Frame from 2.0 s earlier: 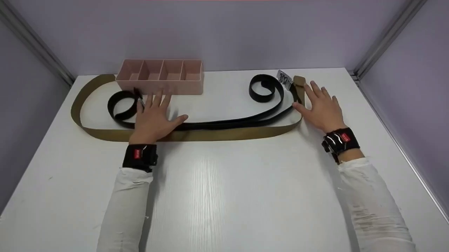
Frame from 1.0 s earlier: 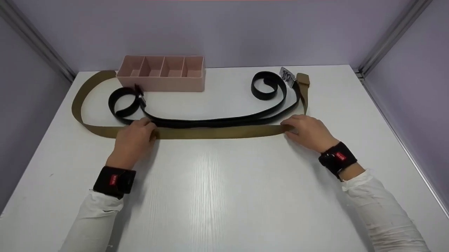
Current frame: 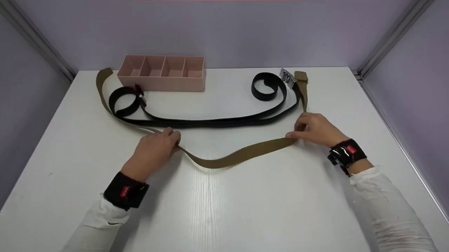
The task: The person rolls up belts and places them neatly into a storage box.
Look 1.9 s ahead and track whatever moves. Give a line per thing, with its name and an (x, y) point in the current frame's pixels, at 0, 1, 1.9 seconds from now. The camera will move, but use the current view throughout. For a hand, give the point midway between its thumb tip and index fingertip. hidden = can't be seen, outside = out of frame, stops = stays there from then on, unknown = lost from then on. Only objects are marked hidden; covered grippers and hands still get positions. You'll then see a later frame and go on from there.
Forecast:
tan canvas belt: (200, 162) (251, 166) (249, 166)
left hand: (176, 146) (240, 143) (134, 110)
right hand: (291, 135) (278, 132) (265, 170)

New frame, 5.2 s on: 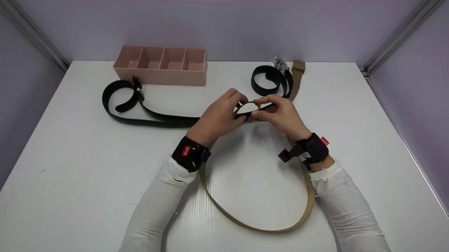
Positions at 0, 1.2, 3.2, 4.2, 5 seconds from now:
tan canvas belt: (270, 231) (271, 231) (268, 228) (260, 213) (254, 211)
right hand: (253, 109) (251, 115) (256, 114) (256, 103) (248, 117)

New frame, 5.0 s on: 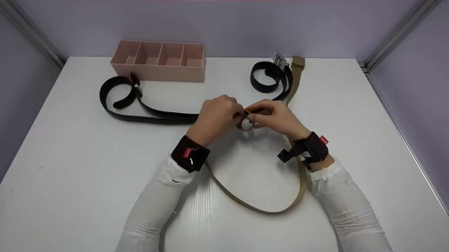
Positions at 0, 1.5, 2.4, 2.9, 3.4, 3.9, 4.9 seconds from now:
tan canvas belt: (253, 208) (246, 223) (246, 218) (245, 217) (243, 217) (239, 207) (233, 202)
right hand: (247, 113) (254, 105) (249, 113) (251, 112) (253, 113) stops

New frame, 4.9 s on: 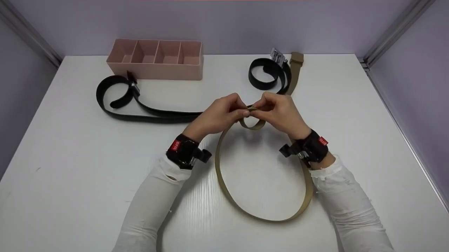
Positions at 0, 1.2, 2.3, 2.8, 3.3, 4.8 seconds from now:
tan canvas belt: (232, 200) (225, 186) (218, 179) (221, 173) (215, 169) (218, 159)
left hand: (245, 111) (241, 114) (239, 111) (238, 103) (240, 108) (237, 99)
right hand: (252, 111) (249, 111) (248, 109) (250, 101) (249, 107) (254, 98)

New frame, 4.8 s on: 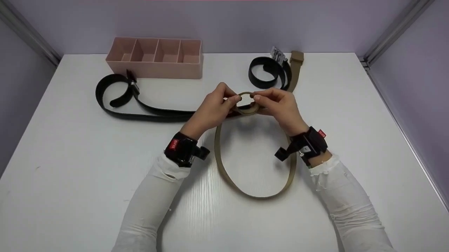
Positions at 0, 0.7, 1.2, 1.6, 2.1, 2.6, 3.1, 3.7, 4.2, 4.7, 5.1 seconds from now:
tan canvas belt: (218, 157) (213, 154) (217, 149) (214, 148) (213, 144) (217, 139) (212, 141) (218, 133) (213, 137) (218, 130) (245, 117)
left hand: (237, 97) (239, 104) (236, 98) (236, 102) (237, 99) (235, 100) (239, 109) (236, 99) (237, 107) (235, 99) (235, 102)
right hand: (254, 97) (249, 104) (253, 96) (250, 100) (252, 98) (254, 94) (249, 104) (254, 94) (248, 104) (252, 96) (251, 99)

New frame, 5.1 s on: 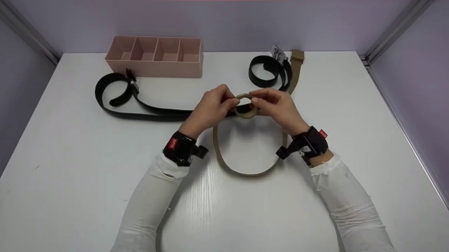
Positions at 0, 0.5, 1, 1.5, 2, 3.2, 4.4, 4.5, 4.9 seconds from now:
tan canvas belt: (245, 116) (246, 121) (246, 113) (245, 128) (246, 115) (246, 114) (247, 112) (247, 112) (246, 122)
right hand: (251, 98) (248, 102) (252, 95) (248, 108) (252, 98) (252, 95) (253, 96) (253, 95) (250, 104)

